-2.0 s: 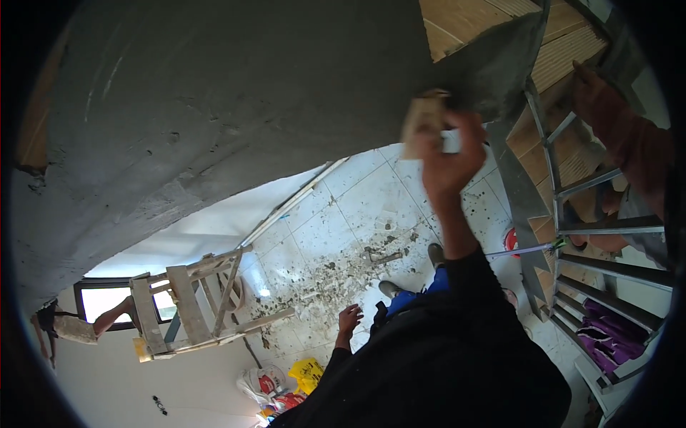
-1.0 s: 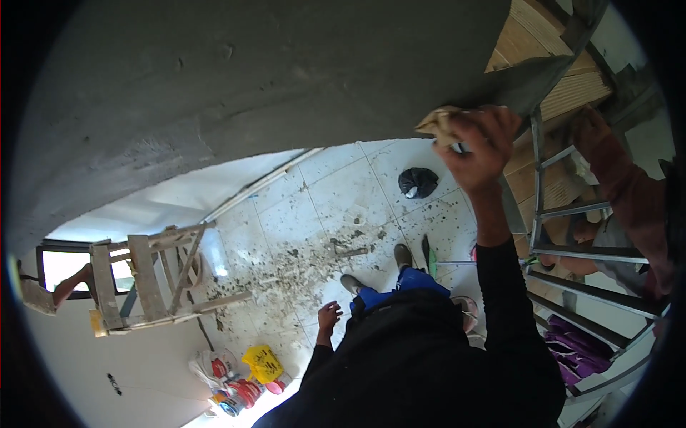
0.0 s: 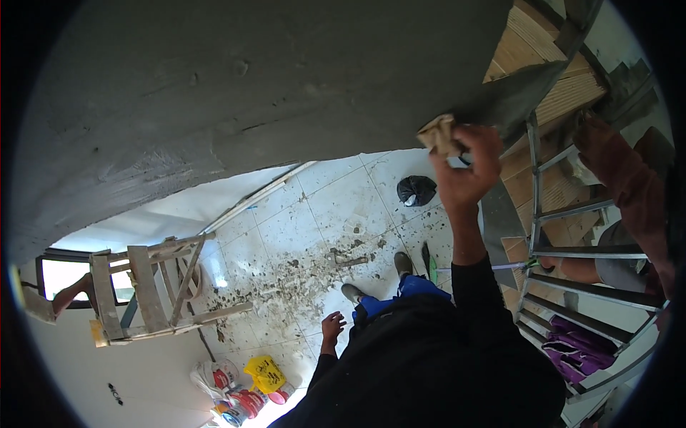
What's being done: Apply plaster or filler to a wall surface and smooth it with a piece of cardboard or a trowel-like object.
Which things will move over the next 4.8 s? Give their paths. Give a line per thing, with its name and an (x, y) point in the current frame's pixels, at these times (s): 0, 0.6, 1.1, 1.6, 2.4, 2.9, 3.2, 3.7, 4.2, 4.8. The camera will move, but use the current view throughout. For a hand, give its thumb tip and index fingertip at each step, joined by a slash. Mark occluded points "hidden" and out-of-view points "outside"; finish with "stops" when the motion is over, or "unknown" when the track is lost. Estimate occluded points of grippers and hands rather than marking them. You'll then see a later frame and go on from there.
folded piece of brown cardboard: (439, 136) (460, 127) (461, 114) (503, 95) (527, 91) (540, 85) (529, 87) (531, 85) (519, 88) (494, 106)
left hand: (340, 314)/(340, 311) (337, 313)/(337, 309) (337, 313)/(338, 310) (335, 311)/(335, 308) (336, 308)/(336, 305) (333, 306)/(334, 302) (333, 309)/(333, 304) (329, 305)/(329, 303) (330, 308)/(331, 305) (334, 307)/(335, 304)
right hand: (431, 144)/(448, 130) (453, 135)/(473, 122) (466, 123)/(479, 111) (498, 111)/(516, 96) (525, 92)/(536, 84) (542, 81)/(550, 75) (530, 86)/(539, 77) (530, 85)/(542, 78) (525, 90)/(537, 83) (500, 111)/(509, 100)

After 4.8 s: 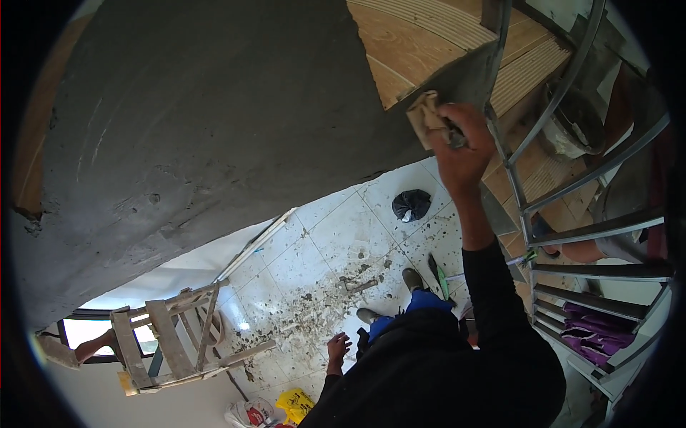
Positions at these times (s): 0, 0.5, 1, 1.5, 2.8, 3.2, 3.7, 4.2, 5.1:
folded piece of brown cardboard: (428, 118) (408, 128) (441, 129) (434, 179) (319, 342) (307, 338) (306, 320) hidden hidden
left hand: (345, 335)/(346, 332) (350, 336)/(350, 333) (351, 335)/(352, 332) (354, 320)/(356, 316) (311, 331)/(315, 322) (296, 327)/(299, 319) (258, 333)/(241, 317) unknown
right hand: (436, 120)/(440, 107) (417, 140)/(420, 121) (430, 146)/(440, 128) (433, 181)/(440, 175) (306, 340)/(314, 330) (296, 335)/(303, 329) (300, 323)/(302, 316) (303, 325)/(288, 329) (264, 353)/(269, 349)

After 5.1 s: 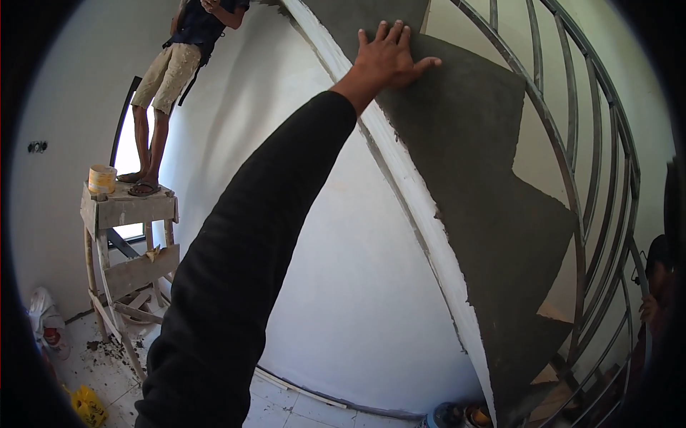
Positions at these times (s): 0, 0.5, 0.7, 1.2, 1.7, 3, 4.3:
folded piece of brown cardboard: hidden (468, 309) (461, 187) (418, 36) hidden hidden (421, 22)
left hand: (441, 64)/(405, 22) (445, 328)/(439, 278) (459, 192)/(454, 200) (314, 265)/(317, 260) (216, 418)/(215, 416) (195, 415)/(194, 416) (221, 404)/(220, 404)
right hand: outside (471, 314)/(491, 315) (470, 203)/(481, 192) (424, 33)/(426, 30) outside outside (434, 15)/(431, 8)

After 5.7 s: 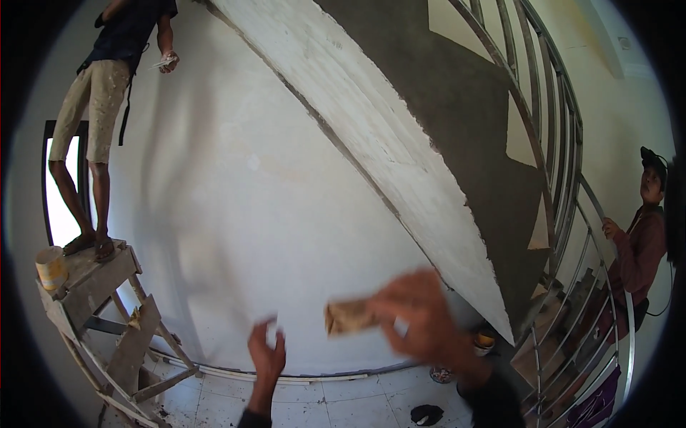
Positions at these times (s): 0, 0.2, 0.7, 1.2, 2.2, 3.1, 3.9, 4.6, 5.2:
folded piece of brown cardboard: (352, 316) (379, 405) hidden hidden outside (489, 218) (452, 114) (447, 110) (451, 113)
left hand: (280, 336)/(275, 326) (419, 140)/(411, 88) (468, 83)/(440, 29) (469, 365)/(470, 344) outside (189, 363)/(189, 361) outside outside outside
right hand: (386, 312)/(376, 306) (384, 405)/(386, 407) outside outside outside (501, 225)/(507, 219) (458, 98)/(466, 101) (447, 89)/(455, 90) (450, 91)/(460, 91)

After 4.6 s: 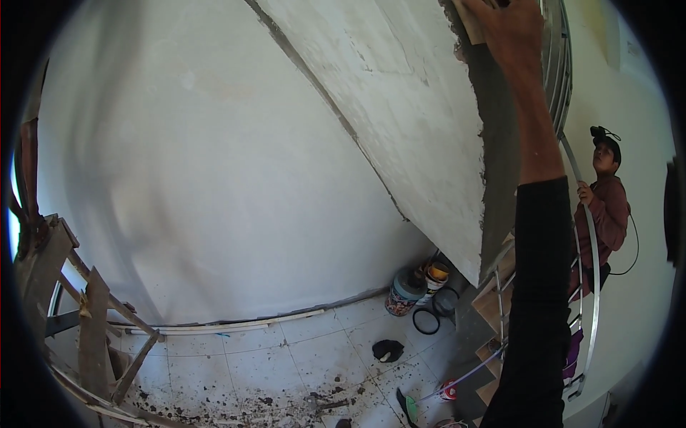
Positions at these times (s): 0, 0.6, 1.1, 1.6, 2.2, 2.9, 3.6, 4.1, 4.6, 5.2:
folded piece of brown cardboard: (472, 17) (476, 23) (482, 21) (486, 13) (471, 16) (479, 27) (498, 26) (486, 24) (491, 27) (410, 294)
left hand: outside outside outside outside outside outside outside outside outside (391, 151)/(397, 74)
right hand: outside outside/(494, 2) (495, 13)/(500, 10) (507, 19)/(490, 0) (498, 25)/(486, 7) outside (510, 18)/(513, 16) outside (491, 2)/(500, 1) (414, 296)/(418, 289)

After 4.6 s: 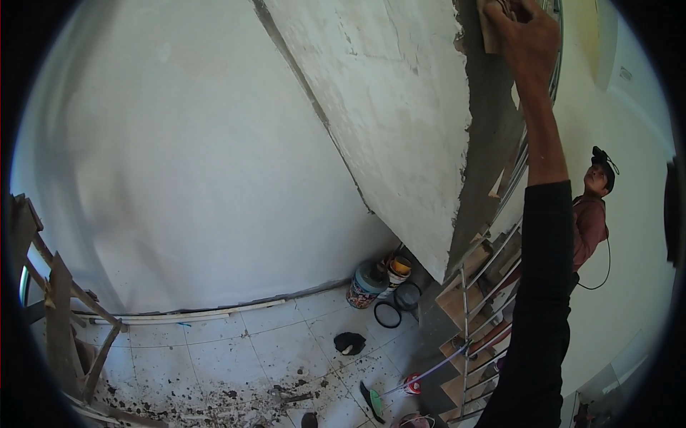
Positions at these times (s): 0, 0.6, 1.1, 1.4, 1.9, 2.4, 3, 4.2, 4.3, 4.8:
folded piece of brown cardboard: (491, 24) (374, 291) (325, 388) (321, 394) (312, 401) (338, 413) (321, 415) (385, 379) (391, 376) (423, 356)
left hand: outside (373, 133)/(393, 46) (500, 98)/(502, 26) (513, 54)/outside (417, 323)/(434, 283) (278, 403)/(276, 394) (316, 405)/(317, 403) (387, 364)/(380, 358) (402, 355)/(398, 341) (459, 278)/(471, 261)
right hand: (496, 0)/(505, 1) (379, 293)/(383, 286) (326, 378)/(326, 378) (322, 383)/(322, 383) (309, 395)/(308, 389) (332, 414)/(330, 411) (323, 409)/(323, 402) (388, 378)/(389, 378) (394, 374)/(394, 375) (427, 354)/(426, 355)

